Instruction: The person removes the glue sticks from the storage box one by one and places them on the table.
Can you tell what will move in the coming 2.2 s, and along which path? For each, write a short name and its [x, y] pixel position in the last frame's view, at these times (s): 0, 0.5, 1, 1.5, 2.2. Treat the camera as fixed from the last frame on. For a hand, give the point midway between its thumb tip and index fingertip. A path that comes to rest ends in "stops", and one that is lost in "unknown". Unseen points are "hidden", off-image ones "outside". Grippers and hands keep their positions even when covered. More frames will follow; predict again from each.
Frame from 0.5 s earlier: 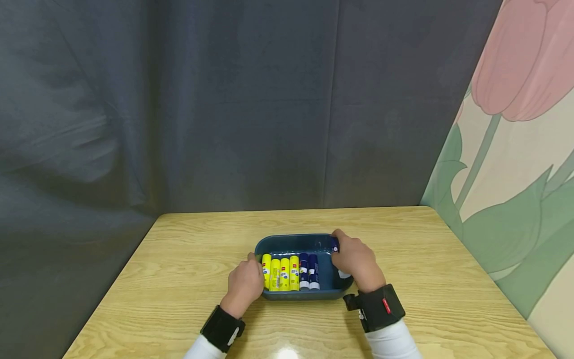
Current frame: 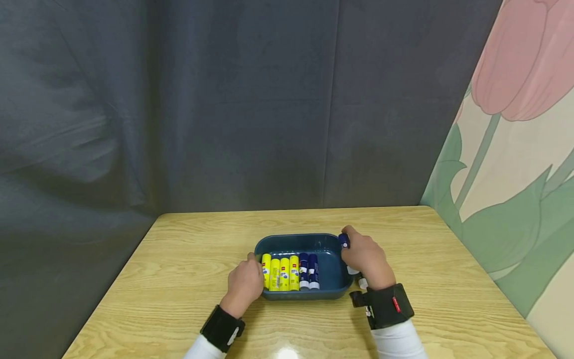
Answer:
dark blue glue stick: [348, 254] [359, 253] [368, 258] [369, 263] hidden
right hand: [351, 240] [361, 239] [370, 246] [371, 252] unknown

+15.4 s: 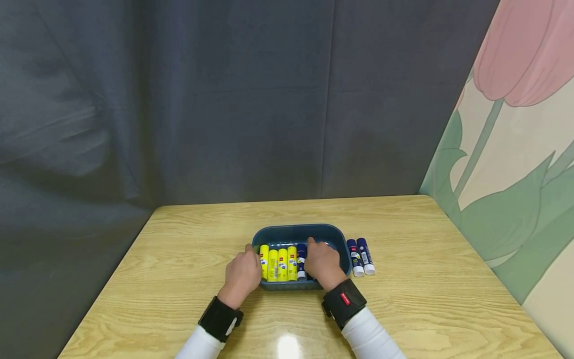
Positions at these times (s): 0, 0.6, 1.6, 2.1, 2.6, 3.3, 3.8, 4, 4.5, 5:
dark blue glue stick: hidden hidden hidden hidden hidden [319, 259] [323, 255] [327, 252] [334, 249] [344, 244]
dark blue glue stick: [301, 261] [301, 261] [301, 261] [301, 261] [301, 261] [308, 260] [316, 260] [320, 260] [326, 260] [333, 260]
right hand: [314, 251] [314, 252] [314, 250] [315, 250] [317, 249] [320, 244] [325, 240] [329, 237] [337, 235] [349, 230]

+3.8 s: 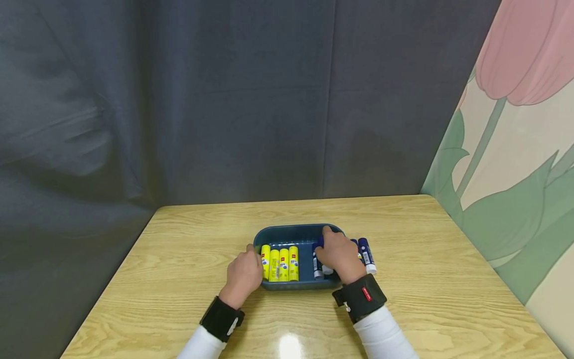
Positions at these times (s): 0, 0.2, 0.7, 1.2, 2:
dark blue glue stick: [325, 255] [328, 252] [336, 249] [346, 244] [367, 243]
dark blue glue stick: [317, 260] [321, 260] [328, 260] [334, 260] [334, 260]
right hand: [327, 240] [331, 237] [339, 235] [350, 230] [372, 229]

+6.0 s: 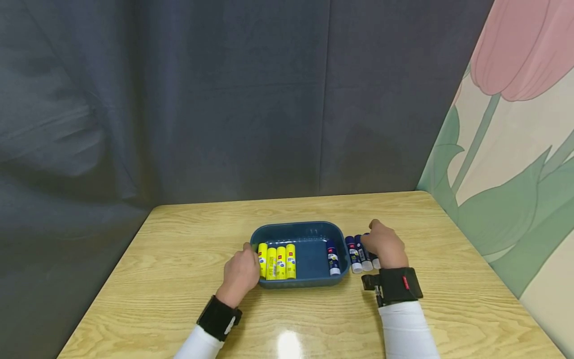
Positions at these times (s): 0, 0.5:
right hand: [374, 233] [363, 229]

